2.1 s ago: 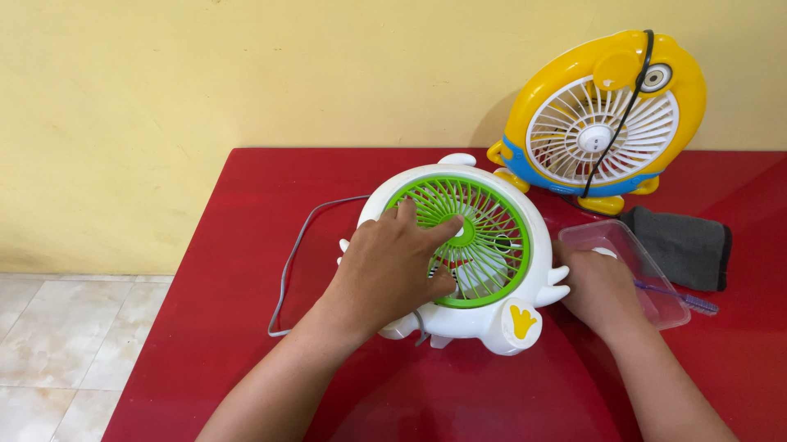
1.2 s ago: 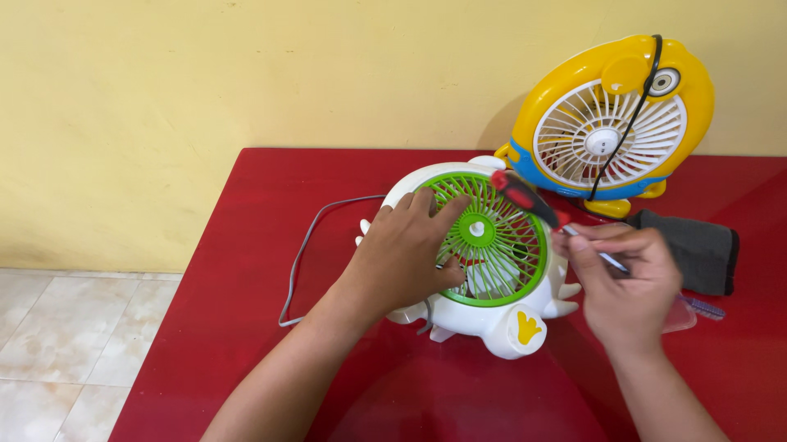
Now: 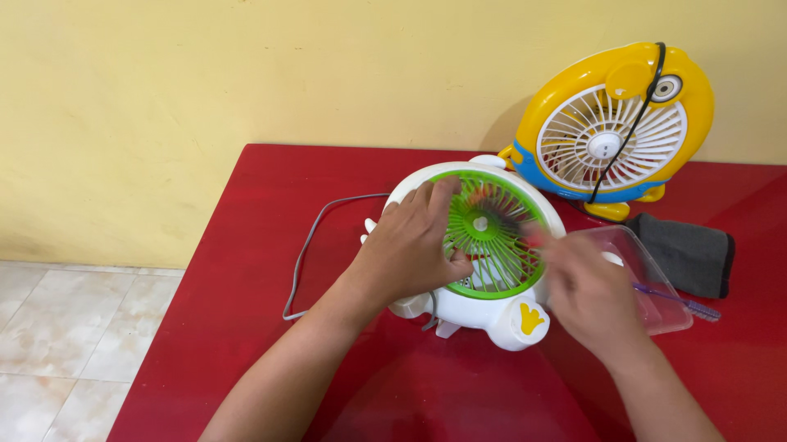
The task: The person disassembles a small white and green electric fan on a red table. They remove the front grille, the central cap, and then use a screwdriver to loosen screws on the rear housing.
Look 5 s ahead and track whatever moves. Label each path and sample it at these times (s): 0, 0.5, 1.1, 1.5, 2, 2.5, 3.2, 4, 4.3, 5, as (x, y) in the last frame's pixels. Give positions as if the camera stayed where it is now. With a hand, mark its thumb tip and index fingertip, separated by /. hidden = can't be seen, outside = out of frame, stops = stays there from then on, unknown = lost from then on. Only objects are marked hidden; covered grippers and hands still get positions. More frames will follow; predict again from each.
white duck-shaped fan body: (472, 252) (472, 257) (472, 257) (472, 257) (472, 257) (472, 257) (453, 250) (483, 246) (479, 245) (460, 246)
round green fan grille: (480, 228) (475, 211) (482, 173) (524, 211) (679, 192) (491, 159) (276, 181) (268, 185) (302, 189) (306, 193)
red and black screwdriver: (514, 223) (587, 193) hidden hidden hidden hidden hidden hidden hidden hidden
white stepped plastic spindle cap: (480, 223) (480, 223) (480, 223) (480, 223) (480, 223) (474, 227) (467, 232) (505, 228) (495, 226) (474, 222)
left hand: (460, 253)/(449, 180) (457, 236)/(441, 173) (451, 207)/(417, 160) (487, 238)/(475, 178) (449, 219)/(464, 190) (404, 155)/(393, 115) (227, 189)/(224, 182) (221, 191)/(211, 185) (261, 199)/(251, 195) (396, 256)/(403, 240)
right hand: (545, 257)/(536, 243) (604, 223)/(608, 201) (560, 280)/(552, 259) (594, 238)/(623, 180) (752, 215)/(732, 209) (552, 189)/(589, 143) (484, 238)/(478, 216) (525, 232)/(514, 212) (515, 235)/(505, 215) (483, 230)/(480, 203)

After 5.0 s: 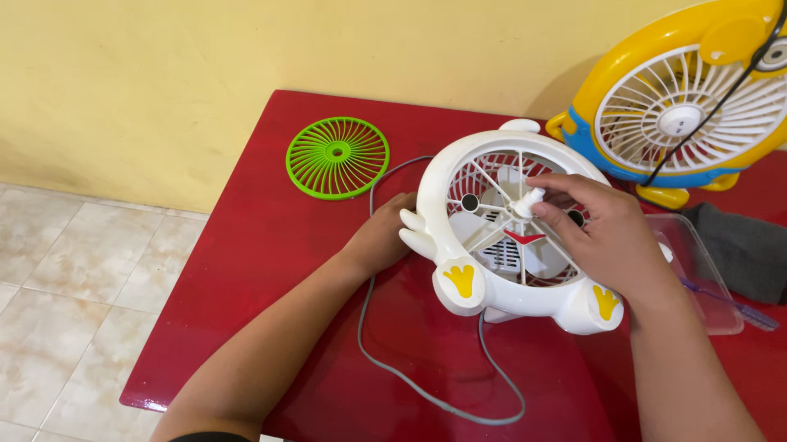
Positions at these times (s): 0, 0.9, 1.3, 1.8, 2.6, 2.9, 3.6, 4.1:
white stepped plastic spindle cap: (529, 203) (553, 197) (583, 186) (604, 194) (695, 245) (690, 248) (697, 242) (708, 236)
left hand: (429, 232)/(438, 216) (422, 228)/(428, 210) (388, 177)/(383, 160) (529, 212)/(534, 181) (695, 264)/(709, 230) (659, 260)/(692, 234) (685, 249)/(714, 207) (675, 229)/(717, 176)
right hand: (533, 212)/(532, 182) (561, 204)/(557, 182) (607, 185)/(598, 168) (616, 193)/(619, 180) (703, 248)/(721, 242) (690, 252)/(711, 241) (693, 242)/(718, 239) (702, 240)/(732, 241)

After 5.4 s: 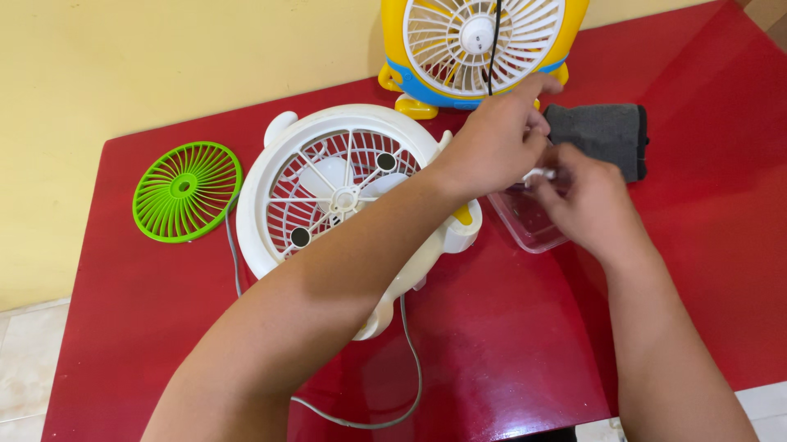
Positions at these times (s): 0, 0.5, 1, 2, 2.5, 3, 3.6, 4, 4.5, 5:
white duck-shaped fan body: (348, 203) (348, 203) (348, 203) (337, 198) (314, 178) (328, 205) (353, 205) (359, 199) (373, 210) (383, 213)
red and black screwdriver: hidden hidden hidden (452, 192) (460, 161) (471, 184) (452, 218) (431, 226) (354, 253) (398, 291)
white stepped plastic spindle cap: (539, 177) (528, 198) hidden hidden hidden (529, 206) stops
left hand: (539, 131)/(558, 85) (473, 156)/(486, 117) (298, 281)/(287, 249) (317, 284)/(268, 245) (239, 250)/(267, 221) (258, 247)/(305, 239) (77, 288)/(127, 266) (306, 287)/(268, 208) (331, 276)/(298, 215) (336, 289)/(311, 234)
right hand: (536, 183)/(543, 164) (522, 203)/(525, 190) (468, 249)/(454, 217) (467, 227)/(467, 206) (493, 195)/(491, 166) (454, 240)/(449, 203) (438, 253)/(429, 236) (409, 260)/(415, 198) (350, 288)/(331, 201) (404, 258)/(394, 282)

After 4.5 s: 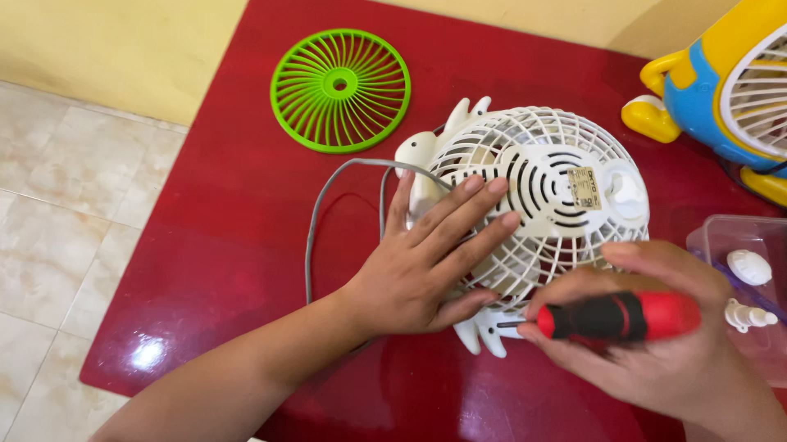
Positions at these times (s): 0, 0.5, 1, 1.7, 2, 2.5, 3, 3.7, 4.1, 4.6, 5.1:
white duck-shaped fan body: (526, 215) (533, 222) (530, 211) (535, 194) (540, 192) (534, 195) (537, 194) (540, 192) (530, 196) (536, 195) (538, 194)
red and black screwdriver: (590, 319) (580, 360) (538, 355) (526, 315) (528, 316) (527, 310) (523, 317) (511, 331) (515, 325) (517, 330) (516, 324)
left hand: (494, 295)/(505, 218) (488, 307)/(504, 243) (487, 299)/(501, 228) (478, 285)/(499, 220) (476, 289)/(501, 217) (475, 289)/(500, 215) (477, 288)/(502, 217) (478, 285)/(499, 213) stops
right hand: (530, 333)/(597, 244) (605, 326)/(548, 326) (528, 374)/(505, 327) (532, 321)/(554, 284) (570, 326)/(551, 275) (592, 307)/(561, 272) (553, 336)/(537, 285) (524, 350)/(522, 302) (556, 338)/(525, 297) (539, 355)/(536, 310) (546, 340)/(539, 301)

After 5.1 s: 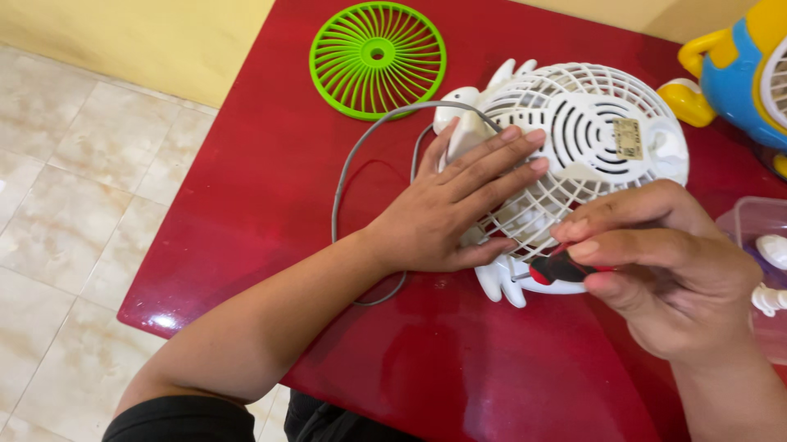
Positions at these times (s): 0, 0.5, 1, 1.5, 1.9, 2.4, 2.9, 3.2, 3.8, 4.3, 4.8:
red and black screwdriver: (557, 266) (561, 262) (561, 263) (566, 258) (562, 260) (572, 260) (568, 270) (578, 263) (570, 281) (582, 262) (567, 273)
right hand: (587, 281)/(582, 245) (588, 270)/(592, 238) (605, 272)/(588, 237) (609, 274)/(598, 229) (581, 267)/(575, 221) (618, 273)/(602, 239) (614, 281)/(597, 257) (627, 276)/(603, 228) (575, 296)/(590, 250) (630, 273)/(616, 224) (577, 280)/(583, 241)

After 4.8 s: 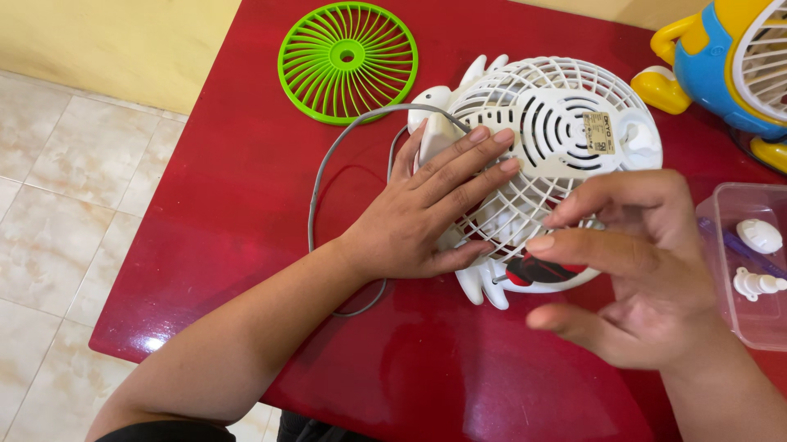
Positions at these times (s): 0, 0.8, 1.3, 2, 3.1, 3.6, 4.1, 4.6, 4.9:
red and black screwdriver: (539, 270) (547, 267) (556, 256) (584, 260) (542, 269) (546, 246) (547, 250) (549, 251) (547, 258)
left hand: (489, 249)/(512, 165) (488, 249)/(513, 165) (488, 249)/(513, 166) (487, 251)/(513, 167) (490, 262)/(514, 164) (471, 315)/(512, 177) (469, 314)/(512, 174) (468, 312)/(513, 175) (473, 308)/(512, 176)
right hand: (549, 277)/(552, 237) (539, 291)/(553, 222) (580, 268)/(566, 210) (604, 270)/(599, 219) (583, 269)/(547, 241) (586, 261)/(575, 212) (583, 276)/(563, 219) (569, 255)/(586, 216) (576, 253)/(574, 219)

